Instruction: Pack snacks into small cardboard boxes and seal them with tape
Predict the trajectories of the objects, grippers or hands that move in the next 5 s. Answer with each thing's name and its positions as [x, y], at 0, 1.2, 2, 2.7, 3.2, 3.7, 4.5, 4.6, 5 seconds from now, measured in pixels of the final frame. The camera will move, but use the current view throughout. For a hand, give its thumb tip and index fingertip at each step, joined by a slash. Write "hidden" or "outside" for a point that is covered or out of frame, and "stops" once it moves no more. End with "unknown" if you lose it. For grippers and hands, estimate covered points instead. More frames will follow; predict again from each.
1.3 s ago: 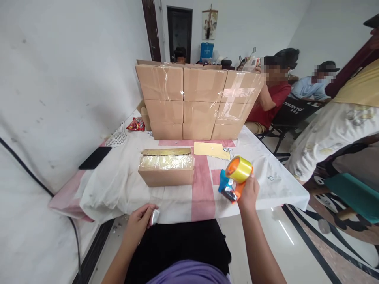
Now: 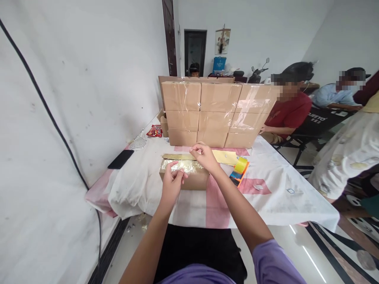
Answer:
small cardboard box with taped top: [185, 171] [185, 171] [186, 169] [185, 169] [184, 164] [183, 165] [181, 166] stops
left hand: [184, 168]/[180, 163] [178, 176]/[177, 172] [166, 170]/[161, 164] [161, 178]/[160, 168] [160, 170]/[165, 169] [164, 165]/[163, 160] [161, 169]/[159, 163] stops
right hand: [190, 150]/[191, 154] [192, 155]/[193, 153] [202, 167]/[204, 157] [204, 180]/[208, 158] [197, 172]/[205, 153] [229, 142]/[228, 143] [245, 153]/[244, 155] [243, 154]/[242, 154] [238, 156]/[241, 158]

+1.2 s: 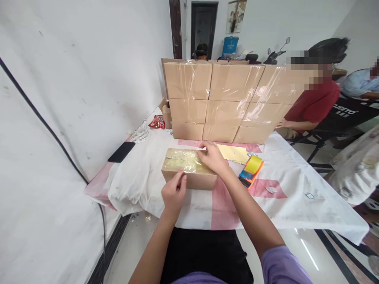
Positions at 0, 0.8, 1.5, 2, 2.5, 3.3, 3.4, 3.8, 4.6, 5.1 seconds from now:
small cardboard box with taped top: [191, 168] [191, 169] [190, 169] [188, 162] [188, 163] [185, 164] [185, 164] [185, 164] [177, 171] [176, 170]
small white label sticker: hidden hidden hidden hidden hidden hidden hidden [253, 155] [215, 164] [209, 175]
left hand: [182, 176]/[181, 171] [168, 170]/[163, 162] [163, 178]/[162, 165] [162, 169]/[168, 167] [166, 163]/[165, 157] [163, 167]/[160, 160] [163, 168]/[160, 160] [162, 168]/[160, 160] [158, 161]/[157, 159] [158, 162]/[158, 159]
right hand: [199, 152]/[199, 150] [210, 167]/[212, 155] [213, 184]/[217, 157] [204, 175]/[214, 150] [241, 138]/[240, 139] [257, 150]/[255, 152] [255, 151]/[253, 151] [249, 153]/[253, 155] [218, 164]/[214, 165] [209, 177]/[211, 174]

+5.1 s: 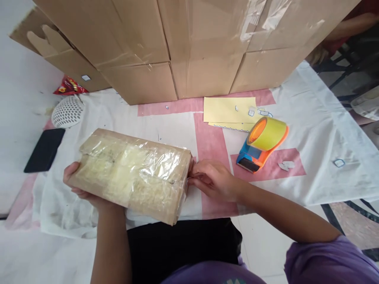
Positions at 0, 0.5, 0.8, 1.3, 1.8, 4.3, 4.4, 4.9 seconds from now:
small cardboard box with taped top: [133, 174] [128, 178] [124, 179] [125, 176] [128, 172] hidden hidden [130, 168]
small white label sticker: [189, 180] hidden hidden hidden hidden [187, 171] stops
left hand: [67, 189]/[81, 170] [64, 169]/[77, 158] [61, 163]/[75, 163] unknown
right hand: [190, 181]/[192, 178] [188, 180]/[194, 182] [187, 180]/[189, 185] [182, 186]/[195, 176] [183, 177]/[189, 152] [191, 171]/[193, 171] [190, 172]/[191, 172] [188, 172]/[190, 172]

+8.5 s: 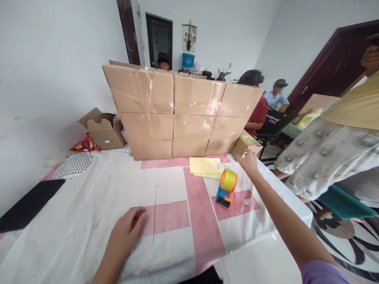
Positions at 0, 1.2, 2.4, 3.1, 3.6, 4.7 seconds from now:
small cardboard box with notched flaps: [104, 131] [101, 129] [142, 177] [145, 176] [146, 177] [145, 181]
left hand: [144, 214]/[144, 211] [95, 128]/[96, 126] unknown
right hand: [231, 154]/[234, 150] [142, 178]/[142, 182] [163, 189]/[168, 171] [162, 191]/[172, 164] stops

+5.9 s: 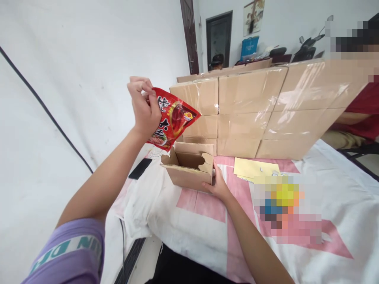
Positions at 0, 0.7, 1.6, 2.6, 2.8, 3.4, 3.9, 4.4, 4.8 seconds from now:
small cardboard box with notched flaps: [189, 166] [190, 167] [187, 168] [199, 177] stops
red snack packet: [171, 118] [187, 169] [184, 165] hidden hidden hidden hidden hidden hidden
left hand: [156, 91]/[149, 91] [199, 167]/[197, 163] [158, 167]/[164, 158] [175, 170]/[177, 166] [180, 172]/[179, 162] [198, 178]/[201, 170] [198, 179]/[201, 175] [197, 180]/[202, 173] [200, 180]/[204, 173]
right hand: [202, 183]/[214, 161] [201, 185]/[212, 160] [202, 184]/[209, 161] [221, 174]/[222, 159] [221, 174]/[218, 172] [223, 173]/[218, 173] [223, 172]/[217, 170] [224, 171]/[220, 164] [309, 204]/[321, 208]

